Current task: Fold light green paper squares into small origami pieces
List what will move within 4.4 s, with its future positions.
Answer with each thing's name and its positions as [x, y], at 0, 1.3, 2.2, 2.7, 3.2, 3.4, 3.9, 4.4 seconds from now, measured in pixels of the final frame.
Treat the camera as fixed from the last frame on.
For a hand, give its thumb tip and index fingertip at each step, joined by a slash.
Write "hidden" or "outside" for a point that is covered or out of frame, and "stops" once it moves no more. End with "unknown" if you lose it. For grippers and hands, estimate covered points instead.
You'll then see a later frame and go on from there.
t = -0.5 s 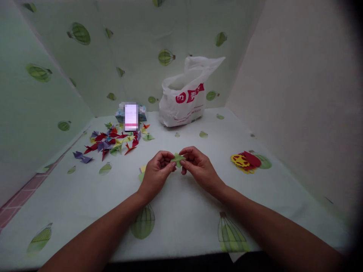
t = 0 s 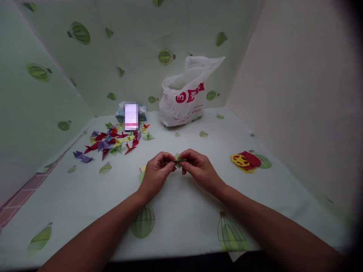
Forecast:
left hand: [177, 163]/[174, 161] [182, 168]/[179, 161] [177, 162]/[174, 163] [178, 162]/[175, 162] [180, 162]/[176, 162] [180, 163]/[176, 164] [177, 162]/[177, 162] [176, 161]/[176, 160]

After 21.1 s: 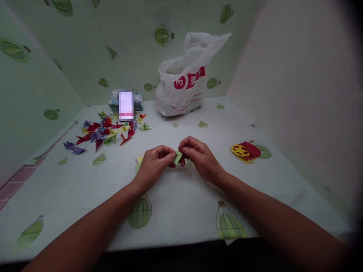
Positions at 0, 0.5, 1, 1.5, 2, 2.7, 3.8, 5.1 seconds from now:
left hand: [179, 153]/[176, 157] [176, 149]/[177, 155] [178, 152]/[175, 156] [176, 149]/[176, 155] [178, 152]/[175, 156] [173, 149]/[169, 152] [181, 158]/[179, 153] [178, 155]/[177, 151]
right hand: [181, 149]/[182, 151] [180, 153]/[182, 151] [179, 154]/[182, 152] [176, 153]/[181, 155] [176, 153]/[181, 156] [175, 156]/[176, 155] [180, 150]/[183, 156] [179, 153]/[179, 157]

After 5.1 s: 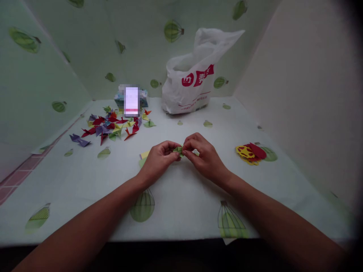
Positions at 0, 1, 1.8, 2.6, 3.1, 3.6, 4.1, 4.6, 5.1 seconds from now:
left hand: [183, 152]/[182, 148] [183, 153]/[179, 143] [182, 150]/[176, 150] [179, 149]/[173, 151] [177, 149]/[173, 151] [178, 149]/[172, 151] [178, 146]/[173, 141] [179, 148]/[174, 142] [178, 145]/[175, 146]
right hand: [184, 150]/[185, 155] [183, 149]/[187, 153] [184, 148]/[188, 153] [183, 148]/[186, 151] [177, 153]/[185, 157] [178, 152]/[187, 156] [180, 152]/[188, 155] [180, 151]/[186, 155] [184, 144]/[186, 155]

